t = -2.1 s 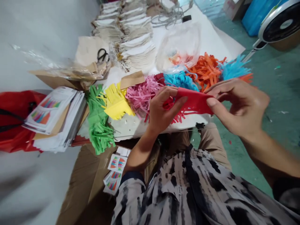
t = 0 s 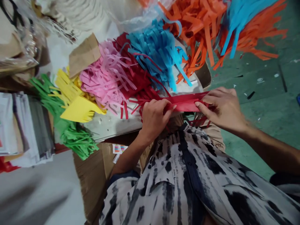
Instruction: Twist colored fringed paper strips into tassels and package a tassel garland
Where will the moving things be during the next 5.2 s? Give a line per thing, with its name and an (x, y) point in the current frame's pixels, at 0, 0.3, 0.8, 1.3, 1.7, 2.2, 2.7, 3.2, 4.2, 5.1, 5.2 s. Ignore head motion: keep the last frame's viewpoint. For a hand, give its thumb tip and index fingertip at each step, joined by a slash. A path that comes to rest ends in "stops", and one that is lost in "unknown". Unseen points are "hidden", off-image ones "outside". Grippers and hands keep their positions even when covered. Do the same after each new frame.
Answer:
red fringed paper sheet: (184, 103) (182, 102) (181, 102) (184, 100) (186, 98) (179, 104) (190, 101) (188, 101) (188, 105) stops
left hand: (174, 106)/(170, 109) (171, 101)/(167, 104) (172, 103)/(172, 92) (187, 120)/(188, 106) (186, 122)/(187, 107) (152, 112)/(151, 110) (187, 125)/(188, 108) (185, 125)/(189, 113) (176, 110)/(173, 112) (173, 107)/(168, 109) (173, 107)/(168, 109)
right hand: (196, 103)/(199, 108) (192, 98)/(191, 99) (192, 99)/(194, 101) (193, 96)/(198, 98) (195, 115)/(186, 109) (197, 116)/(190, 110) (228, 104)/(224, 96) (198, 118)/(189, 111) (201, 107)/(202, 105) (198, 102)/(202, 102) (197, 101)/(202, 102)

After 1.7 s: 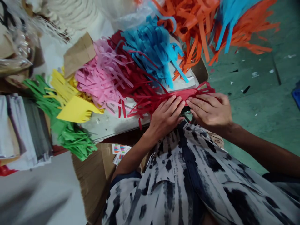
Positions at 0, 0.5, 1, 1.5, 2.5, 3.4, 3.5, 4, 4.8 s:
red fringed paper sheet: (183, 94) (176, 100) (187, 98) (186, 97) (185, 102) (184, 102) (184, 102) (189, 100) (186, 101)
left hand: (183, 118)/(184, 103) (149, 108)/(148, 106) (185, 122)/(185, 104) (183, 122)/(186, 109) (174, 107)/(170, 109) (171, 104)/(166, 106) (170, 104)/(166, 106) (182, 113)/(188, 103) (190, 116)/(188, 104)
right hand: (192, 111)/(184, 105) (195, 112)/(187, 106) (224, 98)/(221, 91) (195, 114)/(186, 107) (198, 103)/(200, 101) (195, 97)/(199, 98) (194, 97)/(199, 98) (194, 96)/(199, 97) (190, 120)/(187, 103)

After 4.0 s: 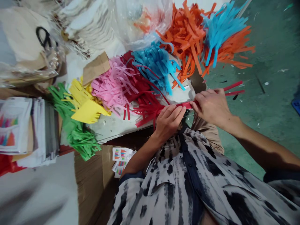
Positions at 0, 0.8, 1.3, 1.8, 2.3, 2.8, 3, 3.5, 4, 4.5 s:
red fringed paper sheet: (186, 106) (183, 106) (184, 105) (174, 109) (185, 110) (185, 112) (186, 111) (183, 110) (184, 111) (189, 109)
left hand: (179, 116)/(185, 108) (187, 120)/(186, 109) (187, 119)/(187, 108) (159, 119)/(159, 117) (178, 118)/(181, 114) (177, 119)/(177, 116) (178, 117)/(176, 115) (173, 111)/(169, 115) (176, 115)/(182, 113) (181, 119)/(185, 115)
right hand: (189, 102)/(194, 103) (187, 123)/(184, 108) (196, 118)/(194, 100) (192, 118)/(184, 108) (197, 115)/(192, 111) (197, 113)/(194, 111) (197, 110)/(196, 109) (193, 107)/(197, 109) (195, 114)/(185, 112) (198, 116)/(193, 111)

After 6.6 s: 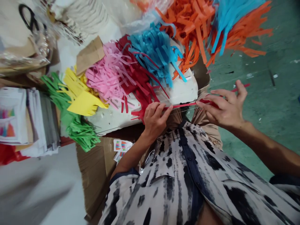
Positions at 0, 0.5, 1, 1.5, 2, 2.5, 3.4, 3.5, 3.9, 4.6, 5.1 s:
red fringed paper sheet: (184, 105) (184, 107) (183, 106) (176, 114) (167, 105) (164, 107) (153, 102) (150, 102) (147, 101) (162, 112) (168, 111)
left hand: (167, 112)/(175, 106) (180, 114)/(184, 109) (182, 111)/(184, 108) (177, 104)/(174, 102) (156, 77)/(156, 84) (153, 78)/(156, 85) (137, 82)/(140, 82) (134, 81)/(138, 83) (128, 75)/(134, 77) (156, 87)/(156, 91) (169, 89)/(167, 91)
right hand: (202, 108)/(195, 105) (192, 111)/(182, 112) unknown

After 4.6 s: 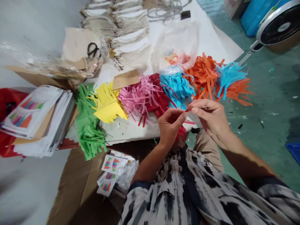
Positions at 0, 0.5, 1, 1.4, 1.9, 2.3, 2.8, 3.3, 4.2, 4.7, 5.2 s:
red fringed paper sheet: (182, 131) (188, 130) (193, 132) (205, 134) (265, 25) (221, 72) stops
red fringed paper sheet: hidden hidden hidden hidden hidden (160, 101) (160, 101) (155, 101) (148, 102) (160, 85) (217, 77)
left hand: (189, 112)/(185, 114) (199, 114)/(194, 116) (203, 115)/(194, 111) (216, 118)/(214, 125) (201, 123)/(203, 122) (191, 130)/(193, 132) (168, 129)/(169, 131) (146, 113)/(148, 110) (142, 103)/(145, 102) (151, 101)/(150, 105) (189, 110)/(185, 88)
right hand: (189, 109)/(192, 107) (194, 114)/(195, 112) (200, 115)/(199, 113) (220, 112)/(219, 114) (266, 45)/(255, 41) (211, 92)/(209, 90) (184, 170)/(181, 173) (153, 109)/(154, 113) (149, 99)/(149, 100) (157, 75)/(160, 73) (240, 73)/(245, 60)

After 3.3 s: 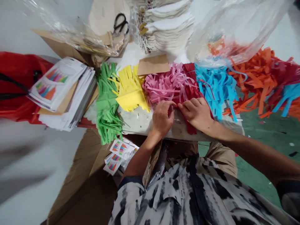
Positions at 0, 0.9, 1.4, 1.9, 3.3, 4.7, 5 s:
red fringed paper sheet: (187, 97) (181, 98) (207, 80) outside (228, 131) (223, 131) (221, 130)
left hand: (172, 110)/(176, 107) (172, 98)/(175, 96) (181, 96)/(179, 101) unknown
right hand: (181, 106)/(180, 110) (186, 95)/(185, 96) (240, 64)/(235, 61) unknown

